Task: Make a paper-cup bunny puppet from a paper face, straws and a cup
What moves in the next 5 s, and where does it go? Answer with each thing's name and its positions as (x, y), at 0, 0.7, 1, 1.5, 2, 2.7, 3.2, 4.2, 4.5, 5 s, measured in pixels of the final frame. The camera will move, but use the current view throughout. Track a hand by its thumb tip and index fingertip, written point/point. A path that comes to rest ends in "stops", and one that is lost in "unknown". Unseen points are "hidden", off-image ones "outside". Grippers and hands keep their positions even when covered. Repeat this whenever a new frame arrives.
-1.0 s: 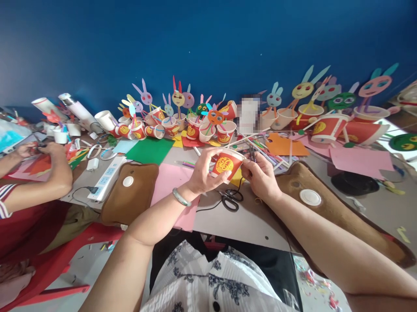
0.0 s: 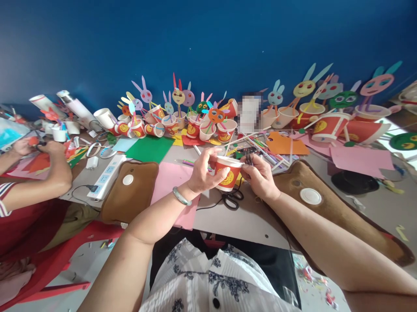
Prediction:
red and white paper cup: (227, 173) (225, 163) (224, 160) (220, 156) (223, 157) (225, 162) (224, 167) (220, 167) stops
small dark-handled scissors: (249, 160) (247, 160) (248, 164) (253, 156) (249, 159) (248, 156) (246, 159) (234, 165) stops
left hand: (229, 169)/(221, 151) (235, 173)/(225, 151) (234, 170)/(221, 149) (217, 149)/(217, 148) (232, 167)/(218, 147) (222, 154)/(224, 149) (224, 157)/(222, 146) (220, 157)/(216, 161) stops
right hand: (240, 164)/(242, 167) (236, 161)/(240, 164) (237, 162)/(236, 163) (244, 157)/(246, 158) (239, 161)/(238, 157) (240, 158)/(240, 157) (238, 160)/(242, 167) (229, 167)/(230, 170) stops

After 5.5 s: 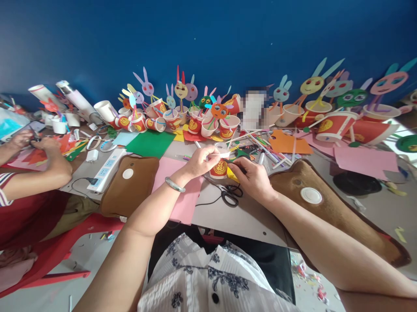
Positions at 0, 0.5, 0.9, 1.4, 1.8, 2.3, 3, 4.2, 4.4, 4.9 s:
red and white paper cup: (219, 165) (218, 164) (219, 164) (219, 163) (217, 158) (217, 155) stops

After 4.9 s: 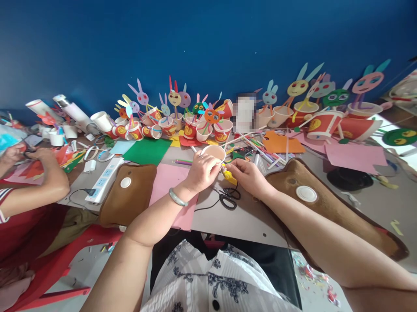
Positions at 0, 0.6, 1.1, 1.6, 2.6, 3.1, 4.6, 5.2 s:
left hand: (221, 163)/(219, 169) (220, 163)/(218, 170) (220, 163)/(218, 170) (219, 163)/(218, 169) (221, 164)/(219, 169) (230, 170)/(208, 136) (227, 169)/(218, 146) (226, 169)/(218, 146)
right hand: (226, 164)/(229, 172) (224, 165)/(230, 173) (223, 165)/(230, 173) (224, 163)/(229, 173) (224, 164)/(229, 172) (233, 160)/(233, 170) (229, 164)/(232, 166) (231, 162)/(232, 169)

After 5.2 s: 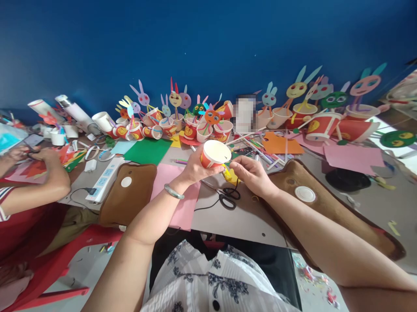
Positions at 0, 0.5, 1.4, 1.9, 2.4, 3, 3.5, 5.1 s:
red and white paper cup: (215, 155) (215, 155) (210, 156) (213, 157) (213, 156) (208, 149) (213, 157) (220, 166)
small dark-handled scissors: (231, 163) (231, 163) (229, 162) (229, 163) (229, 162) (228, 161) (233, 157) (240, 159)
left hand: (225, 169)/(218, 147) (225, 168)/(217, 147) (213, 152)/(217, 153) (217, 159)/(219, 150) (219, 163)/(217, 150) (216, 157)/(206, 139) (212, 153)/(219, 151) unknown
right hand: (230, 162)/(232, 169) (231, 162)/(232, 170) (230, 165)/(231, 168) (229, 166)/(230, 169) (230, 163)/(230, 171) (229, 163)/(232, 170) (234, 160)/(236, 167) (228, 163)/(240, 166)

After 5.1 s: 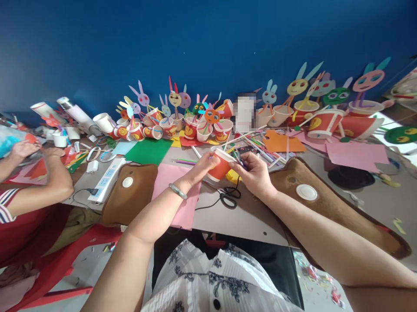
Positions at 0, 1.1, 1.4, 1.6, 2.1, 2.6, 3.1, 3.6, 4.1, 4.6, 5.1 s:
red and white paper cup: (220, 166) (212, 157) (212, 156) (212, 156) (213, 156) (212, 156) (213, 156) (212, 156) (213, 154) (214, 154) (210, 151)
small dark-handled scissors: (240, 158) (229, 161) stops
right hand: (228, 162)/(240, 165) (230, 162)/(232, 168) (230, 162)/(232, 168) (229, 162)/(231, 168) (228, 163)/(230, 171) (225, 165)/(229, 174) (225, 166)/(229, 173) (225, 166)/(228, 171) (225, 165)/(229, 171) stops

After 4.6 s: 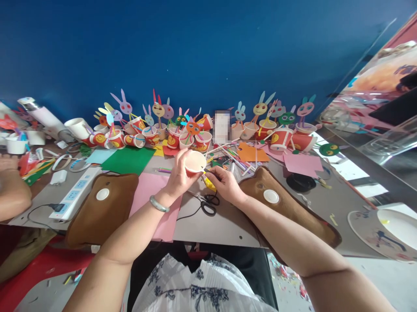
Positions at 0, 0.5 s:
left hand: (202, 172)/(191, 150) (196, 167)/(193, 169)

